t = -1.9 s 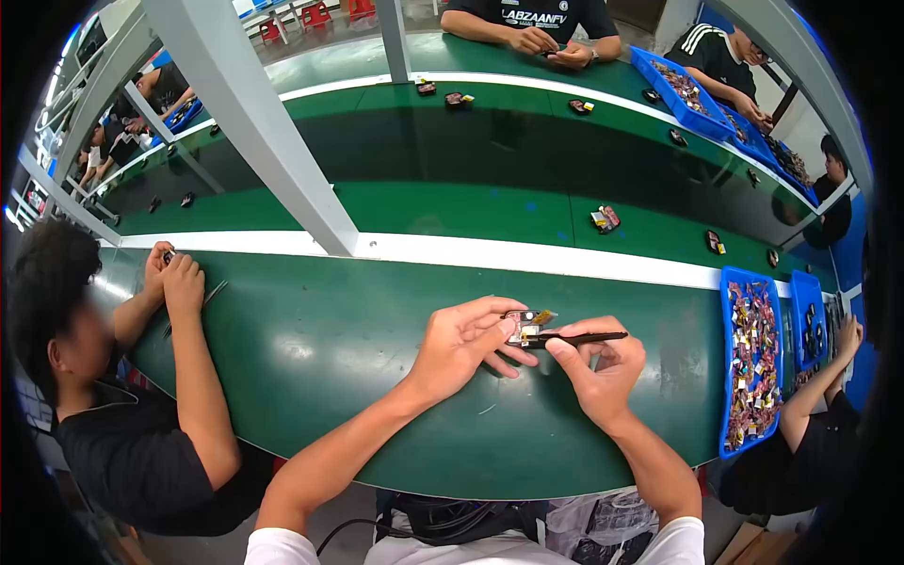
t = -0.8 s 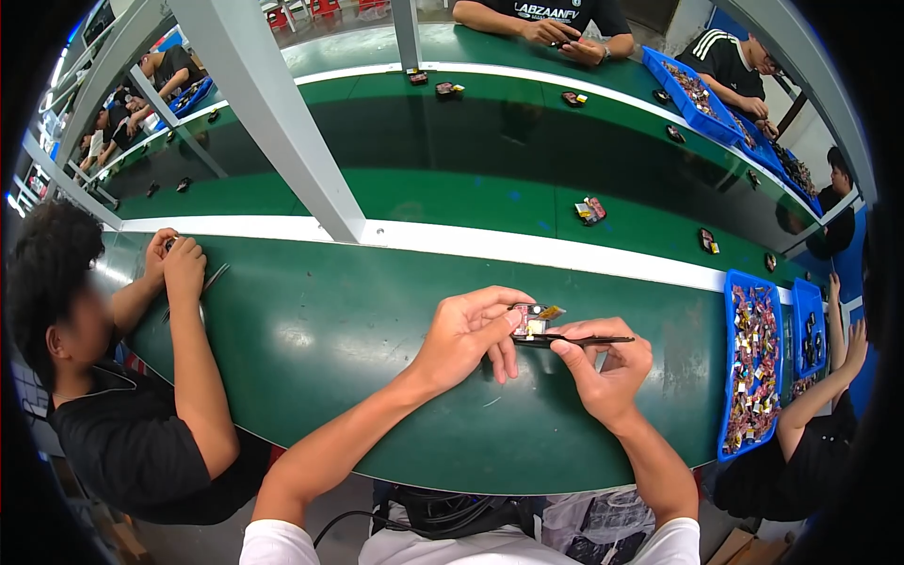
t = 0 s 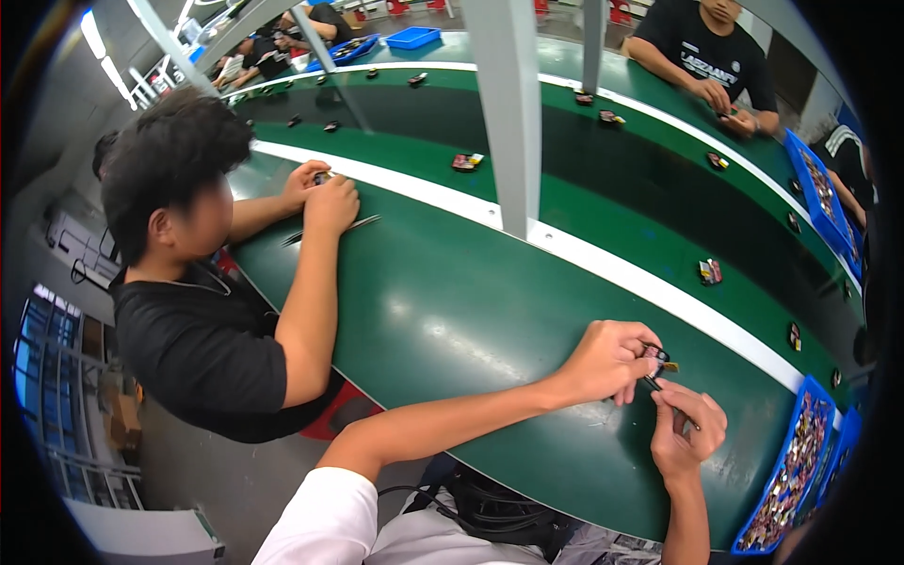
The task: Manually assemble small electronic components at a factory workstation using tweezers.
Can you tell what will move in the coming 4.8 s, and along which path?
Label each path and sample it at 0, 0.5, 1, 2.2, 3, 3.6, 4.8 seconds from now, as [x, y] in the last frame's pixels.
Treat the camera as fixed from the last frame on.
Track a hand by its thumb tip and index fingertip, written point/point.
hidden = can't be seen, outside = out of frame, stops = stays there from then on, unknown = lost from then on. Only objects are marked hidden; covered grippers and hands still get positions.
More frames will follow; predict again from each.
black tweezers: [674, 404] [670, 404] [673, 408] [675, 366] [675, 371] [675, 376] [683, 377]
small black electronic module: [655, 364] [656, 372] [664, 370] [644, 216] stops
small black electronic module: [795, 336] [795, 336] [795, 336] [795, 336] [795, 336] [744, 308] [644, 340]
left hand: [654, 359]/[657, 354] [652, 365]/[657, 356] [641, 366]/[647, 358] [741, 450]/[745, 450] [763, 410]/[762, 400] [751, 299]/[753, 293] [638, 339]/[641, 326]
right hand: [660, 390]/[667, 396] [663, 391]/[668, 397] [655, 394]/[661, 397] [673, 383]/[684, 380] [694, 390]/[702, 384] [665, 373]/[676, 371] [671, 380]/[680, 373]

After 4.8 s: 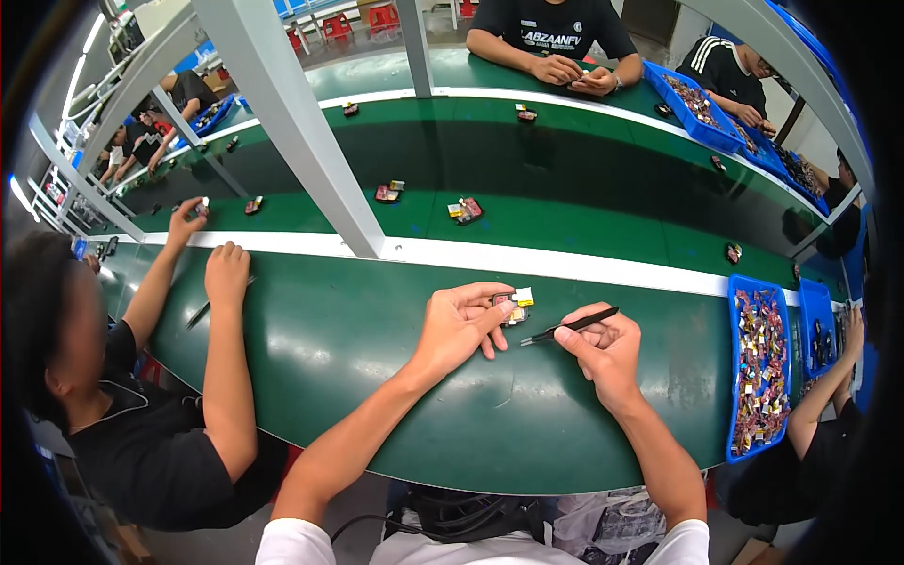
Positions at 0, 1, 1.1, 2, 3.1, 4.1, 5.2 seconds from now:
black tweezers: [572, 326] [578, 328] [578, 328] [580, 326] [582, 334] [581, 334] [572, 359]
small black electronic module: [511, 305] [532, 326] stops
left hand: [509, 307]/[512, 293] [523, 328]/[530, 310] [524, 331]/[531, 310] [529, 332]/[536, 311] [525, 324]/[537, 309] [520, 320]/[533, 310] [526, 330]/[531, 316]
right hand: [559, 334]/[567, 323] [564, 334]/[571, 324] [565, 333]/[570, 324] [566, 333]/[571, 323] [562, 339]/[572, 330] [563, 336]/[574, 326] [550, 354]/[552, 355]

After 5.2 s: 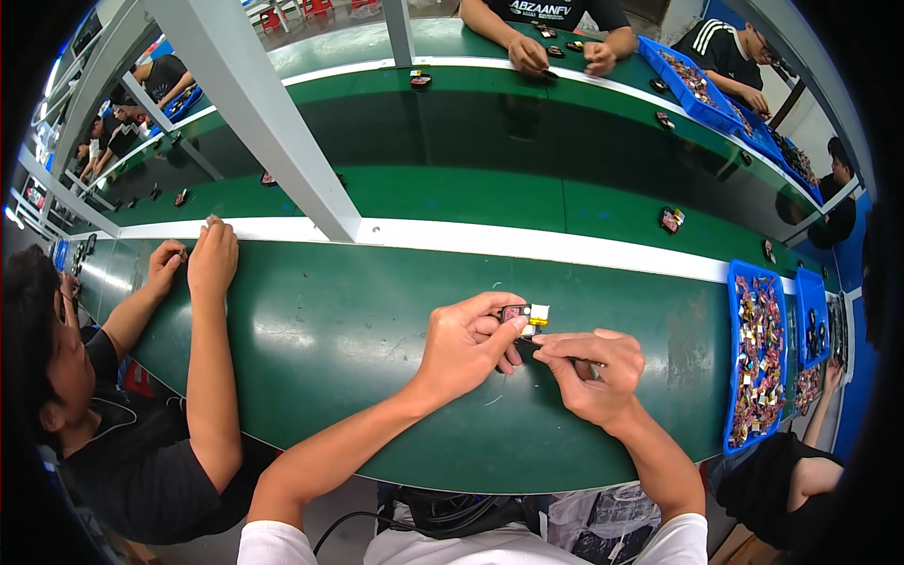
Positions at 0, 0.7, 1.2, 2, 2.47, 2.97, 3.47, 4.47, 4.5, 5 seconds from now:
black tweezers: [572, 356] [572, 354] [565, 357] [558, 312] [553, 311] [558, 314] [578, 309] [579, 322] [579, 322] [586, 312]
small black electronic module: [524, 321] [525, 324] [519, 330] [444, 166] [425, 165] stops
small black electronic module: [671, 219] [671, 219] [671, 219] [671, 219] [716, 241] [732, 295] [549, 338] [494, 330] stops
left hand: [519, 322]/[523, 305] [516, 316]/[521, 310] [513, 317]/[517, 311] [468, 141]/[450, 139] [613, 205]/[598, 213] [556, 226]/[547, 234] [505, 294]/[503, 293] [522, 307]/[522, 305] stops
right hand: [547, 350]/[549, 352] [545, 350]/[553, 350] [541, 353]/[546, 354] [543, 315]/[556, 308] [541, 317]/[550, 309] [544, 317]/[555, 309] [559, 317]/[570, 305] [563, 323]/[574, 314] [563, 324]/[574, 315] [572, 318]/[580, 309]

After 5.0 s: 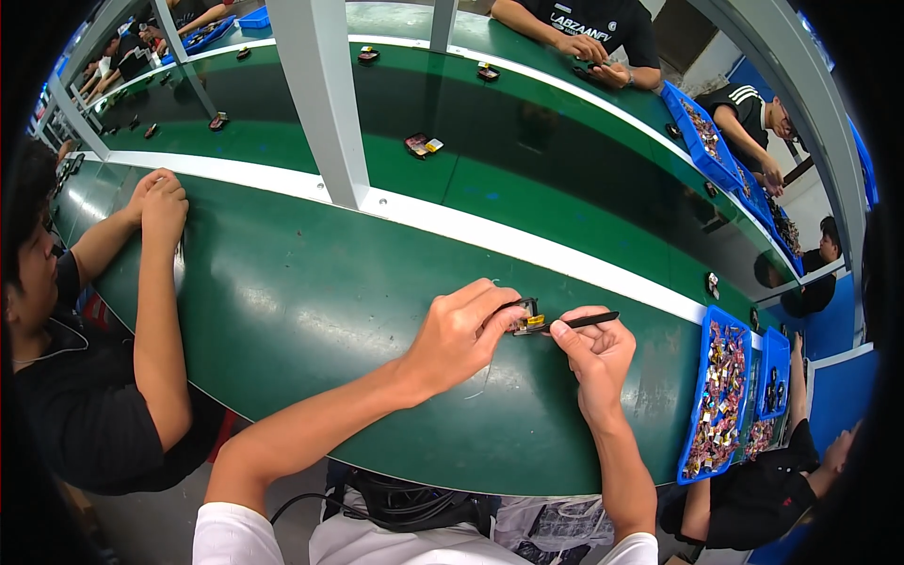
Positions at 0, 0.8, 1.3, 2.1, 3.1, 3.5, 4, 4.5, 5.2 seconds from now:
black tweezers: [572, 323] [570, 322] [568, 321] [568, 321] [576, 328] [574, 328] [574, 331] [577, 330] [567, 345]
right hand: [557, 326]/[566, 319] [555, 323]/[561, 317] [554, 325]/[561, 317] [552, 327]/[558, 316] [554, 329]/[567, 323] [549, 333]/[561, 325] [551, 335]/[562, 326] [558, 331]/[573, 322] [543, 343]/[558, 336]

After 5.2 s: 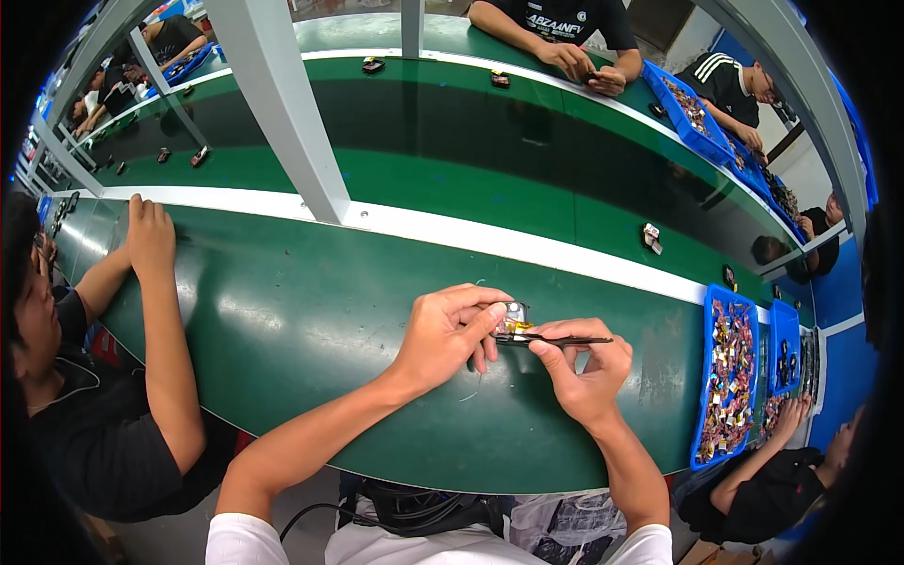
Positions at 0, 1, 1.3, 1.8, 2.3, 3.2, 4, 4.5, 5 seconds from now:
black tweezers: [559, 340] [554, 355] [551, 355] [545, 320] [535, 323] [550, 318] [556, 333] [554, 330] [557, 322]
small black electronic module: [511, 322] [506, 327] [494, 325] [437, 165] [417, 165] stops
small black electronic module: [651, 237] [651, 237] [651, 237] [651, 237] [651, 237] [579, 231] [499, 317] [504, 318] [512, 318]
left hand: [499, 310]/[510, 304] [503, 326]/[507, 315] [497, 324]/[500, 311] [450, 156]/[432, 154] [600, 199]/[601, 192] [564, 209]/[555, 208] [495, 307]/[491, 309] [497, 310]/[491, 309] [501, 316]/[498, 311]
right hand: [535, 340]/[549, 332] [529, 349]/[536, 352] [526, 351]/[532, 352] [529, 319]/[541, 315] [519, 323]/[532, 319] [533, 318]/[546, 312] [543, 334]/[557, 324] [538, 333]/[551, 324] [544, 326]/[548, 319]

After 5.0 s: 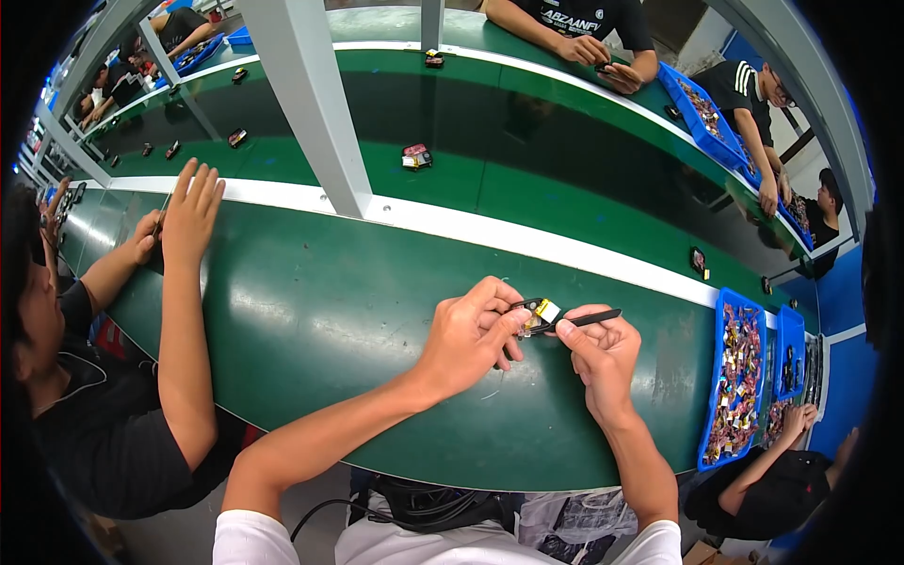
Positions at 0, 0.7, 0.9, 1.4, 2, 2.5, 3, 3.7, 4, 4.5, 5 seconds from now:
black tweezers: [576, 321] [576, 322] [576, 322] [582, 328] [581, 331] [580, 333] [571, 343] [578, 353] stops
right hand: [564, 325]/[568, 318] [566, 326]/[569, 319] [564, 325]/[570, 318] [565, 330]/[577, 323] [558, 334]/[572, 326] [556, 338]/[570, 328] [550, 343]/[564, 337] [552, 348]/[562, 348] [556, 346]/[572, 342] stops

